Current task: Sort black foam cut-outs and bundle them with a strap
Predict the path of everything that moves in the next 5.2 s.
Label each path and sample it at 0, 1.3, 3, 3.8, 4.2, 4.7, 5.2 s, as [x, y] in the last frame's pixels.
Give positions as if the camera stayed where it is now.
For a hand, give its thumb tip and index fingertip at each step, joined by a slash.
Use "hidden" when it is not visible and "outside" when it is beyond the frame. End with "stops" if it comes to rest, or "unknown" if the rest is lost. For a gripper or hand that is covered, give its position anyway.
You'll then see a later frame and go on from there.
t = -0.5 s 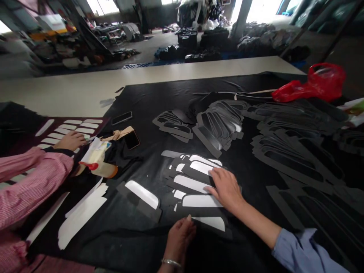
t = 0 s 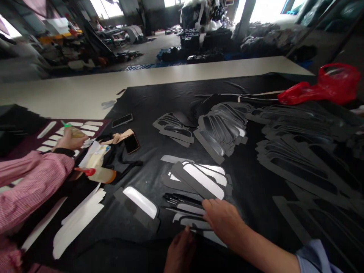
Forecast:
stack of black foam cut-outs with white inserts: [191, 214] [212, 214] [203, 219] [209, 222] [211, 220] [210, 226] [201, 232]
left hand: [188, 225]/[190, 232] [183, 232]/[177, 232] [187, 204]/[197, 201] [189, 211]/[180, 217] [193, 208]/[188, 214] [180, 210]/[189, 204] [183, 214]/[189, 201]
right hand: [208, 212]/[206, 211] [210, 199]/[213, 200] [208, 217]/[203, 199] [210, 208]/[212, 200] [212, 207]/[212, 203] [210, 220]/[209, 213] [201, 232]/[203, 195]

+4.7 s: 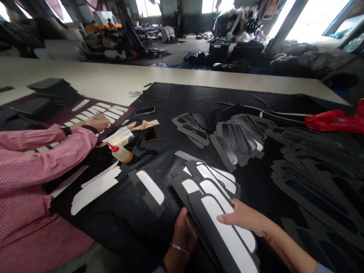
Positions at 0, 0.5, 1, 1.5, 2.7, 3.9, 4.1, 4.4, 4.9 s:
stack of black foam cut-outs with white inserts: [219, 224] [210, 225] [189, 210] [190, 213] [196, 215] [197, 216] [198, 219] [195, 215] [196, 205]
small pile of black foam cut-outs with white inserts: [216, 177] [216, 177] [216, 177] [216, 177] [216, 177] [203, 183] [203, 187] [201, 196] hidden
left hand: [190, 202]/[198, 200] [194, 206]/[199, 197] [174, 232]/[166, 223] [182, 218]/[176, 194] [181, 216]/[194, 205] [188, 213]/[192, 204] [186, 215]/[191, 205] [188, 217]/[192, 202] [191, 217]/[197, 185]
right hand: [220, 218]/[217, 213] [210, 225]/[214, 194] [203, 230]/[202, 206] [203, 222]/[198, 211] [194, 247]/[202, 211] [205, 205]/[209, 183] [204, 203]/[209, 182] [203, 210]/[203, 190] [196, 219]/[203, 187]

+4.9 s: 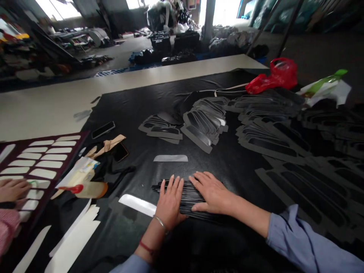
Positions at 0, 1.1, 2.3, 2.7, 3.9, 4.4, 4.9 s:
stack of black foam cut-outs with white inserts: [189, 199] [197, 187] [182, 184] [184, 185] hidden hidden [200, 178]
single black foam cut-out: hidden hidden hidden hidden hidden [171, 116] [179, 141]
left hand: [189, 212]/[183, 180] [186, 203]/[186, 173] [160, 178]/[158, 171] [162, 182]/[158, 175] unknown
right hand: [192, 211]/[188, 179] [221, 180]/[219, 166] [200, 197]/[187, 169] [201, 192]/[188, 168] [176, 123]/[172, 122] [180, 116]/[178, 117] [196, 134]/[192, 135]

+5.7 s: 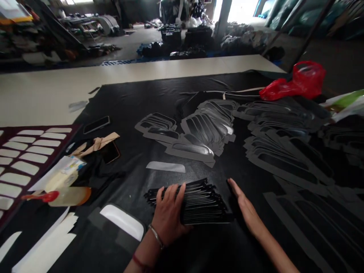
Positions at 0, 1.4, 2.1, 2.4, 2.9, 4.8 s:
stack of black foam cut-outs with white inserts: [196, 203] [178, 204] [196, 196] [196, 194] [186, 193] hidden
right hand: [229, 194]/[222, 179] [194, 220]/[186, 186] [207, 205]/[209, 175] [207, 208]/[211, 175] [197, 205]/[185, 176] [191, 200]/[191, 200]

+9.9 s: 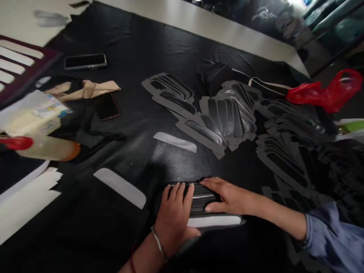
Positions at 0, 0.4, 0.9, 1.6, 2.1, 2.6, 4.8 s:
stack of black foam cut-outs with white inserts: [202, 205] [201, 214] [198, 211] [193, 226] [193, 222] [269, 241] [202, 170]
black fabric strap: hidden hidden outside outside [146, 264] [197, 181] [234, 198]
left hand: [200, 237]/[192, 186] [198, 240]/[194, 188] [194, 241]/[193, 195] [195, 252]/[198, 223] [183, 269]/[186, 258] [187, 185]/[184, 184] unknown
right hand: [208, 209]/[200, 179] [207, 236]/[195, 181] [207, 240]/[197, 182] [203, 255]/[195, 203] [205, 250]/[203, 199] [291, 241]/[269, 195] [327, 224]/[333, 218]

